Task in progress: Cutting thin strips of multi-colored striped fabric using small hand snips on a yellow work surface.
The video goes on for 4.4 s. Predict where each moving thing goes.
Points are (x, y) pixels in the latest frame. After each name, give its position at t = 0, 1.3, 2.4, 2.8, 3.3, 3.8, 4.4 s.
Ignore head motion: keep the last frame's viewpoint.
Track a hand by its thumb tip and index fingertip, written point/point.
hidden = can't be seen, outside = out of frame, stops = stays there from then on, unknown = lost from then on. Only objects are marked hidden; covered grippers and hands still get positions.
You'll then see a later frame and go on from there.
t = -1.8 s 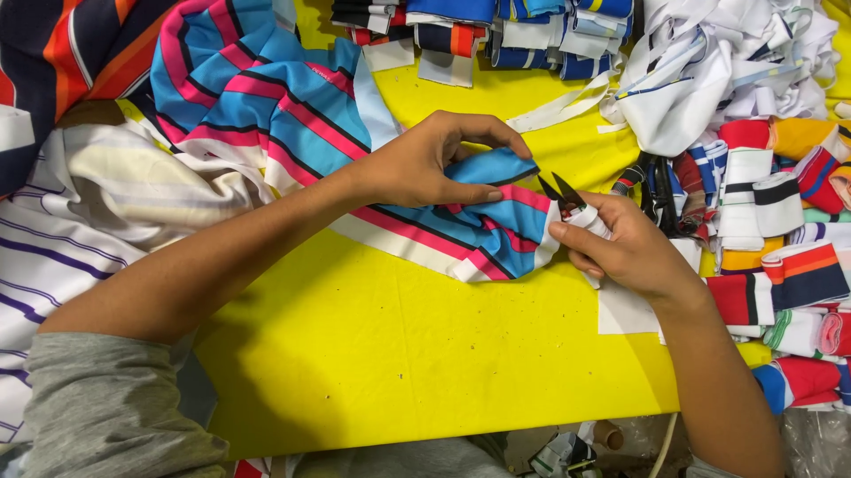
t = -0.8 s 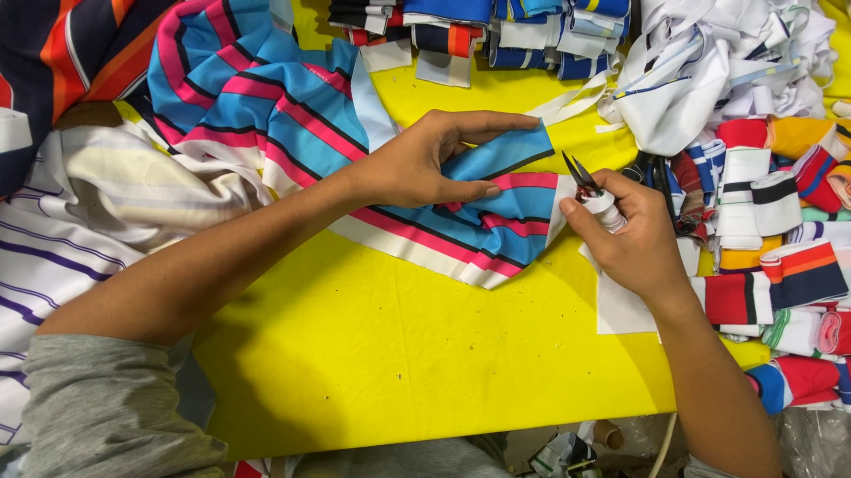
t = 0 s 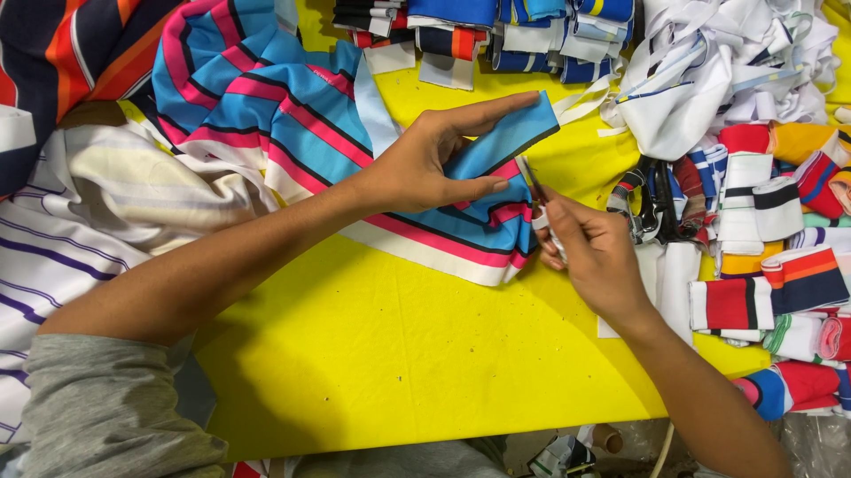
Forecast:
left hand: (507, 184)/(530, 96) (514, 202)/(543, 114) (515, 214)/(548, 131) (517, 219)/(550, 132) (512, 226)/(552, 132) (512, 218)/(547, 121) (512, 231)/(553, 133)
right hand: (549, 210)/(523, 193) (542, 207)/(522, 202) (540, 208)/(517, 216) (538, 208)/(519, 198) (538, 208)/(519, 196) (544, 206)/(517, 210) (543, 204)/(517, 212)

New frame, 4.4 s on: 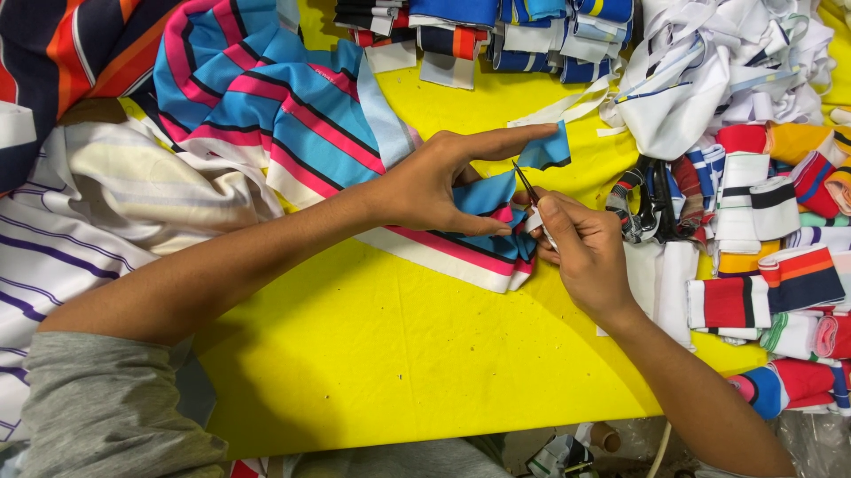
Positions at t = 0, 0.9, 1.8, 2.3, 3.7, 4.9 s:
small thread snips with white-wrapped handle: (533, 202) (597, 198) (633, 186) (613, 206) (590, 206) (541, 235)
small blue fabric swatch: (545, 149) (490, 55) (490, 94) stops
left hand: (512, 230)/(553, 132) (499, 142)/(498, 74) (515, 189)/(529, 124) (527, 179)/(516, 148) (500, 193)/(529, 189) (485, 235)/(533, 216)
right hand: (543, 203)/(517, 211) (543, 205)/(568, 182) (566, 191)/(608, 203) (558, 204)/(583, 226) (587, 201)/(570, 226) (548, 239)/(528, 215)

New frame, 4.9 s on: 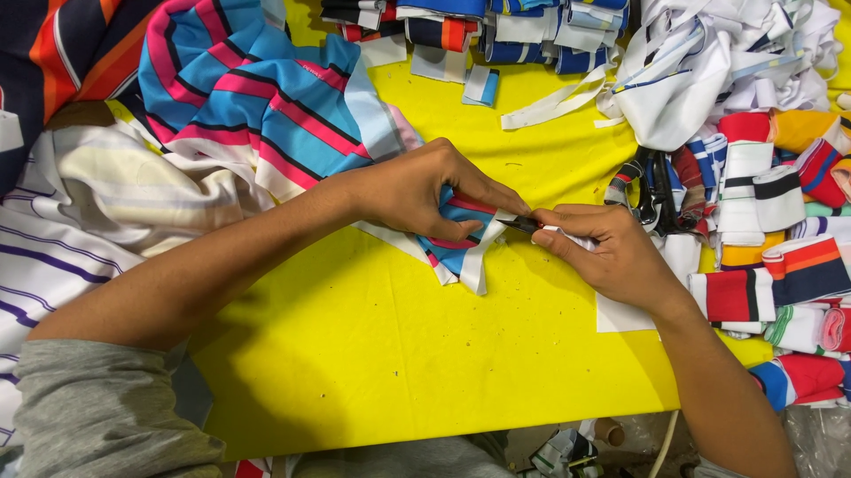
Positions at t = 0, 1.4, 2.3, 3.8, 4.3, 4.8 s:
left hand: (480, 231)/(528, 211) (502, 216)/(509, 207) (500, 215)/(506, 207) (501, 219)/(505, 213) stops
right hand: (545, 234)/(526, 209) (544, 236)/(529, 213) (540, 238)/(525, 215) (531, 240)/(517, 215) stops

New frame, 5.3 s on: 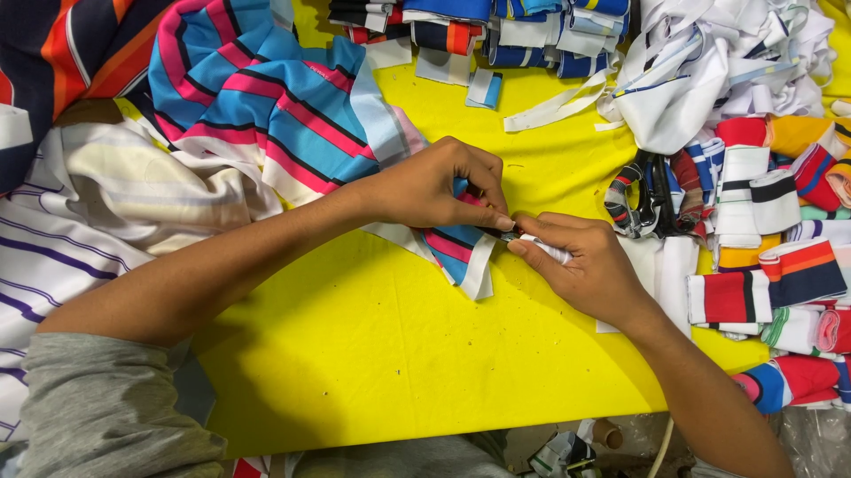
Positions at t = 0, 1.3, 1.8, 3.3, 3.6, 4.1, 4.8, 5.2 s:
small thread snips with white-wrapped handle: (527, 240) (526, 237) (526, 236) (546, 230) (554, 221) (574, 210) (585, 206) (579, 212)
tiny white fabric scrap: hidden hidden hidden (514, 173) (521, 176) hidden hidden (526, 158)
left hand: (508, 224)/(506, 226) (510, 224)/(506, 225) (509, 224)/(505, 224) (517, 168)/(518, 174) (521, 168)/(528, 172) (523, 209)/(534, 155) (506, 214)/(544, 187) (491, 205)/(538, 172)
right hand: (514, 241)/(501, 214) (517, 238)/(500, 216) (515, 237)/(497, 218) (516, 237)/(516, 218) (513, 220)/(520, 187) (546, 207)/(543, 211) (552, 207)/(554, 205) (563, 216)/(559, 207)

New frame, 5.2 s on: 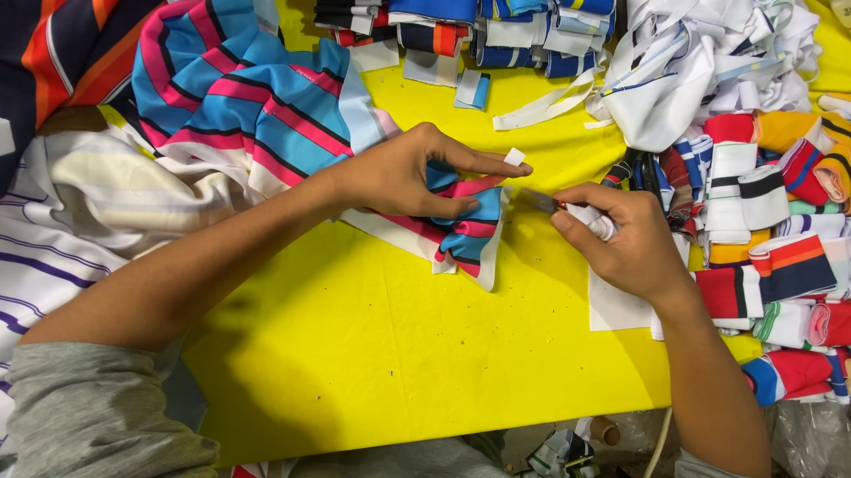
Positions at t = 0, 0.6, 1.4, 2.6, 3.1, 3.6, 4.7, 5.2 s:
small thread snips with white-wrapped handle: (569, 211) (538, 238) (536, 242) (534, 245) (530, 246) (526, 246) (524, 245) (524, 239)
tiny white fabric scrap: (515, 158) (517, 215) (517, 225) (516, 228) (517, 227) (520, 226) (526, 223) (523, 201)
left hand: (481, 206)/(527, 172) (469, 246)/(525, 233) (466, 255)/(520, 243) (465, 257)/(519, 244) (466, 257)/(520, 243) (472, 257)/(525, 241) (476, 258)/(535, 238) (487, 246)/(535, 216)
right hand: (553, 215)/(550, 206) (519, 236)/(509, 226) (513, 245)/(499, 229) (509, 246)/(498, 236) (508, 248)/(512, 253) (501, 244)/(536, 267) (502, 246)/(507, 253) (506, 245)/(497, 235)

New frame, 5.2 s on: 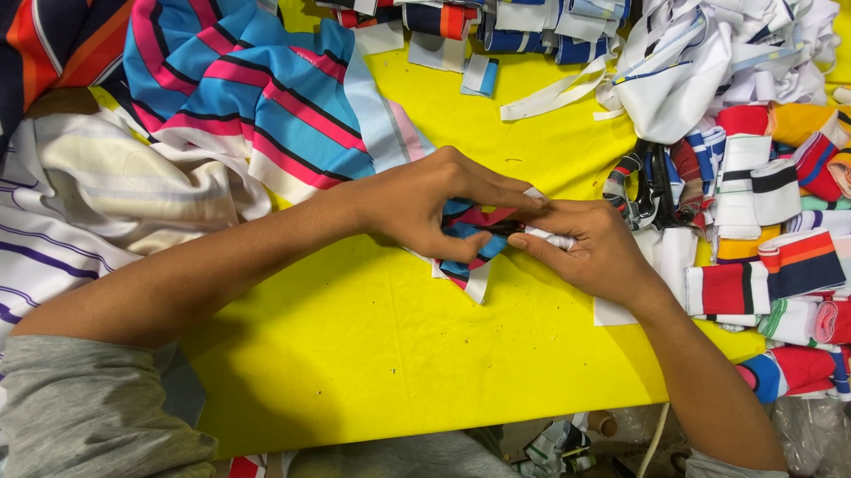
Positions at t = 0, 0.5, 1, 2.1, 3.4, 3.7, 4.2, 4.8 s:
small thread snips with white-wrapped handle: (532, 232) (531, 230) (534, 230) (563, 222) (494, 222) (494, 233) (489, 231) (502, 221)
blue, pink and black striped fabric: (307, 126) (306, 129) (307, 130) (316, 132) (296, 133) (294, 137) (294, 133) (288, 132)
left hand: (495, 240)/(545, 209) (502, 200)/(541, 189) (507, 208)/(546, 198) (526, 202)/(536, 156) (415, 215)/(438, 215) (430, 236)/(445, 225) (425, 238)/(442, 240) (415, 230)/(438, 196)
right hand: (513, 238)/(504, 228) (518, 237)/(510, 217) (517, 234)/(506, 223) (534, 215)/(544, 223) (462, 228)/(476, 227) (459, 241)/(474, 238) (465, 236)/(470, 222) (480, 235)/(486, 207)

